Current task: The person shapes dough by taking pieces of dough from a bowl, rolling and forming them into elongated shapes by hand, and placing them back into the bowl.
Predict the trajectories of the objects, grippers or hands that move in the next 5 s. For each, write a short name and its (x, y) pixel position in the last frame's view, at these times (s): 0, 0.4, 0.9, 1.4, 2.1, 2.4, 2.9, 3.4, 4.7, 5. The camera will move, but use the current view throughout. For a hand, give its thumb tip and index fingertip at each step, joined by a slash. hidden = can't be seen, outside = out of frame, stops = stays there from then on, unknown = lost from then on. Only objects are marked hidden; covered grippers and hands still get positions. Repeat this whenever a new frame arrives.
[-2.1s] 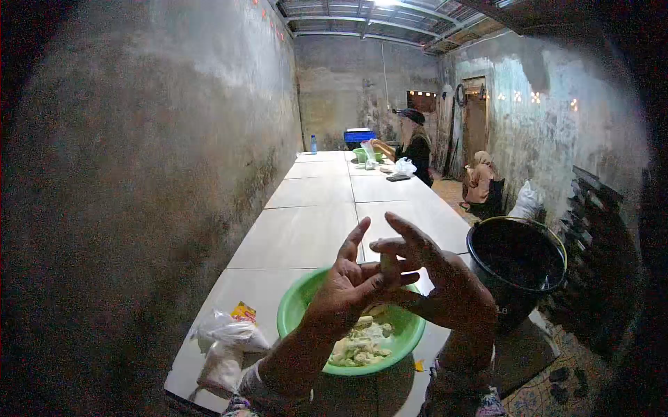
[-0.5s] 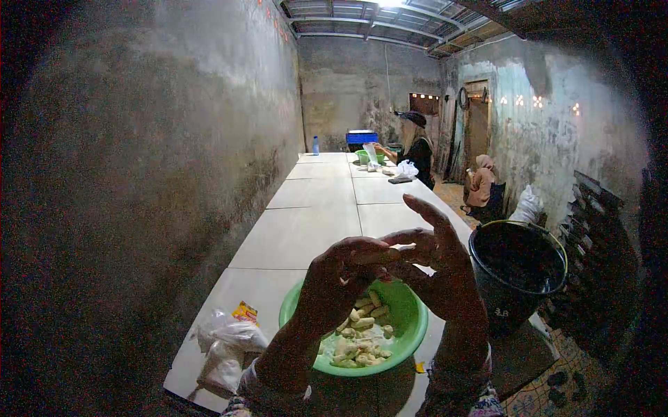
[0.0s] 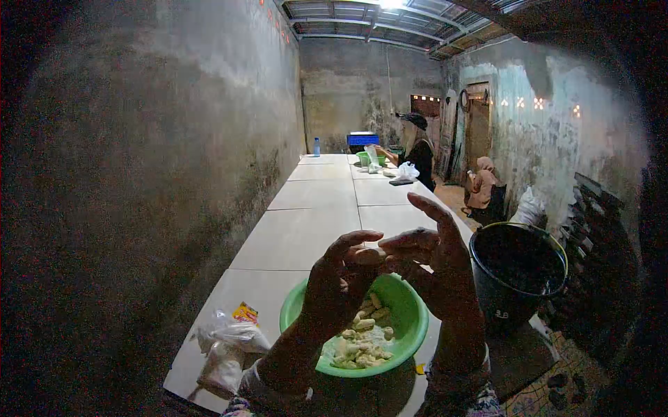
small elongated dough piece: (368, 256) (376, 244) (376, 263) (371, 263) hidden hidden hidden (379, 272) (365, 281) (371, 285)
left hand: (384, 260)/(380, 239) (378, 250)/(367, 220) (372, 259)/(394, 256) (352, 230)/(392, 235) (309, 251)/(357, 220) (285, 267)/(360, 226) (298, 254)/(358, 220) (344, 252)/(385, 248) (324, 256)/(370, 259) (337, 245)/(390, 252)
right hand: (391, 258)/(411, 194) (384, 259)/(408, 194) (376, 284)/(373, 220) (371, 286)/(367, 222) (364, 267)/(344, 220) (400, 275)/(358, 204) (385, 259)/(357, 210) (399, 223)/(413, 188) (378, 295)/(360, 249) (377, 298)/(361, 254)

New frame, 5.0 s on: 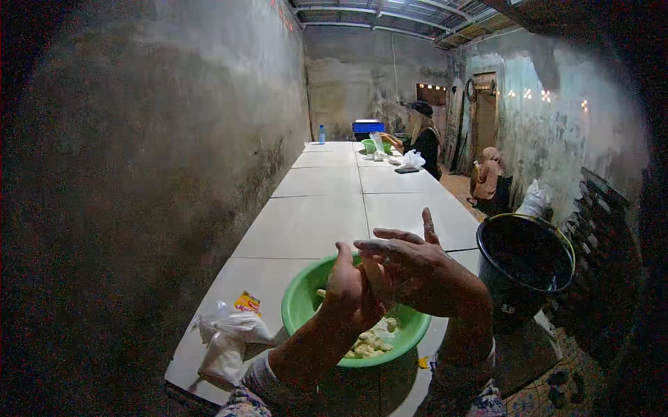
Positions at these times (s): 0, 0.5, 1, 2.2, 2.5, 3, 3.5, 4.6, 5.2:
small elongated dough piece: (374, 276) (382, 247) (389, 253) (383, 253) (383, 282) hidden hidden hidden hidden
large rough dough lump: (366, 344) (366, 344) (366, 344) (366, 344) (366, 344) (366, 344) (357, 339) (359, 276) (366, 268)
left hand: (339, 234)/(395, 241) (391, 247)/(398, 230) (360, 236)/(398, 226) (381, 263)/(365, 215) (349, 232)/(316, 188) (359, 239)/(335, 194) (370, 249)/(341, 197) (379, 299)/(377, 243) (355, 284)/(364, 264)
right hand: (380, 290)/(364, 244) (389, 264)/(377, 210) (388, 273)/(386, 203) (386, 268)/(372, 209) (384, 291)/(367, 263) (354, 326)/(349, 320) (381, 324)/(381, 321) (378, 281)/(377, 268) (380, 271)/(378, 260)

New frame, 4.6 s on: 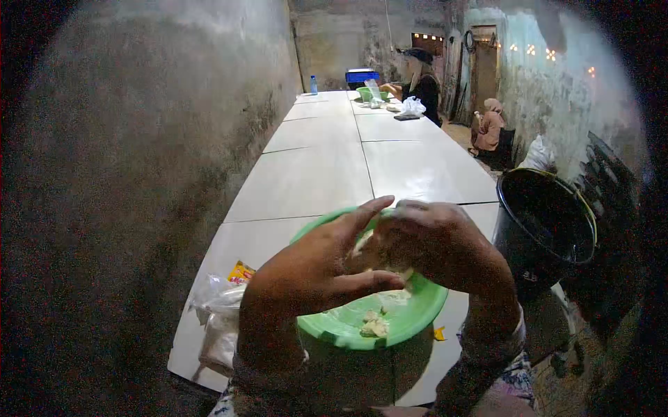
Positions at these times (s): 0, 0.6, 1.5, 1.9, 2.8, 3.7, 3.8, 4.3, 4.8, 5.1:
large rough dough lump: (372, 253) (376, 235) (347, 255) (305, 224) (320, 234) (328, 242) (328, 242) (327, 242) (384, 265) (380, 247)
left hand: (398, 279)/(391, 200) (363, 254)/(373, 227) (350, 262)/(342, 247) (329, 241)/(299, 222) (344, 247)/(316, 234) (353, 254)/(325, 239) (352, 253)/(323, 238) (353, 254)/(322, 242) (382, 288)/(375, 258) (372, 269)/(365, 241)
right hand: (393, 251)/(391, 234) (394, 234)/(390, 221) (393, 294)/(394, 291) (354, 269)/(360, 267) (359, 310)/(351, 306) (365, 325)/(356, 320) (366, 322)/(359, 318) (377, 303)/(371, 292) (410, 293)/(408, 286) (405, 220)/(411, 212)

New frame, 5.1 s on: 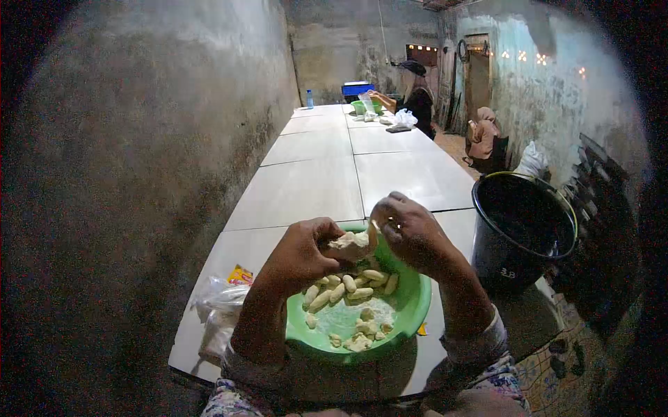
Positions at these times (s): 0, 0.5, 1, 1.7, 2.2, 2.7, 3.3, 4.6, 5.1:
large rough dough lump: (352, 244) (346, 242) (360, 248) (361, 267) (359, 266) (309, 266) hidden (352, 304) (352, 304)
small elongated dough piece: hidden hidden hidden hidden hidden (392, 250) (384, 260) (364, 271) (356, 283)
left hand: (347, 264)/(341, 241) (353, 256)/(333, 245) (364, 267)/(342, 243) (363, 276)/(360, 268) (345, 277)/(347, 263) (308, 275)/(305, 263) (355, 320)/(359, 270) (352, 280)/(352, 273) (347, 304)/(334, 286)
right hand: (375, 222)/(382, 215) (352, 250)/(362, 239) (364, 250)/(366, 243) (381, 268)/(376, 256) (403, 261)/(388, 251) (409, 249)/(403, 239) (391, 254)/(391, 248) (372, 264)/(371, 255) (371, 288)/(373, 286)

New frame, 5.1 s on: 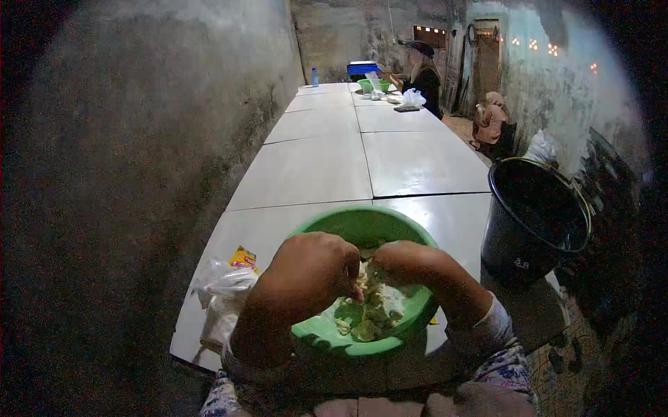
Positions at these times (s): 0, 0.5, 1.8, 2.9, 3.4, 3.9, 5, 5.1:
left hand: (360, 293)/(345, 273) (365, 286)/(349, 278) (256, 179)/(279, 215) (242, 327)/(342, 159) (211, 247)/(308, 147) (237, 227)/(303, 152) (202, 249)/(294, 145) (234, 265)/(327, 153)
right hand: (382, 273)/(384, 271) (381, 260)/(374, 253) (369, 209)/(347, 184) (478, 203)/(374, 119) (305, 303)/(304, 218) (366, 278)/(329, 163) (388, 312)/(318, 165) (449, 252)/(356, 139)

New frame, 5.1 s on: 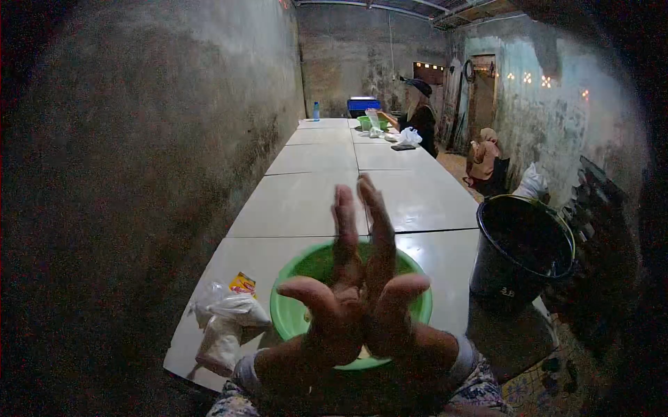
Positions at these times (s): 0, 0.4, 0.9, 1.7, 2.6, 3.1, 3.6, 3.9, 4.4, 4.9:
small elongated dough piece: hidden hidden hidden (375, 256) (361, 268) (365, 269) (366, 266) (314, 263) (337, 267) (348, 266)
left hand: (265, 280)/(340, 194) (224, 254)/(305, 178) (275, 260)/(347, 186) (313, 228)/(379, 202) (325, 215)/(390, 223) (322, 220)/(392, 220) (323, 219)/(387, 221) (294, 222)/(344, 235) (347, 270)/(335, 243) (343, 259)/(339, 243)
right hand: (436, 271)/(365, 184) (370, 323)/(332, 217) (346, 308)/(338, 208) (398, 191)/(418, 148) (381, 283)/(350, 237) (378, 283)/(348, 213) (378, 282)/(346, 214) (364, 278)/(348, 208) (367, 282)/(353, 259) (354, 279)/(345, 256)

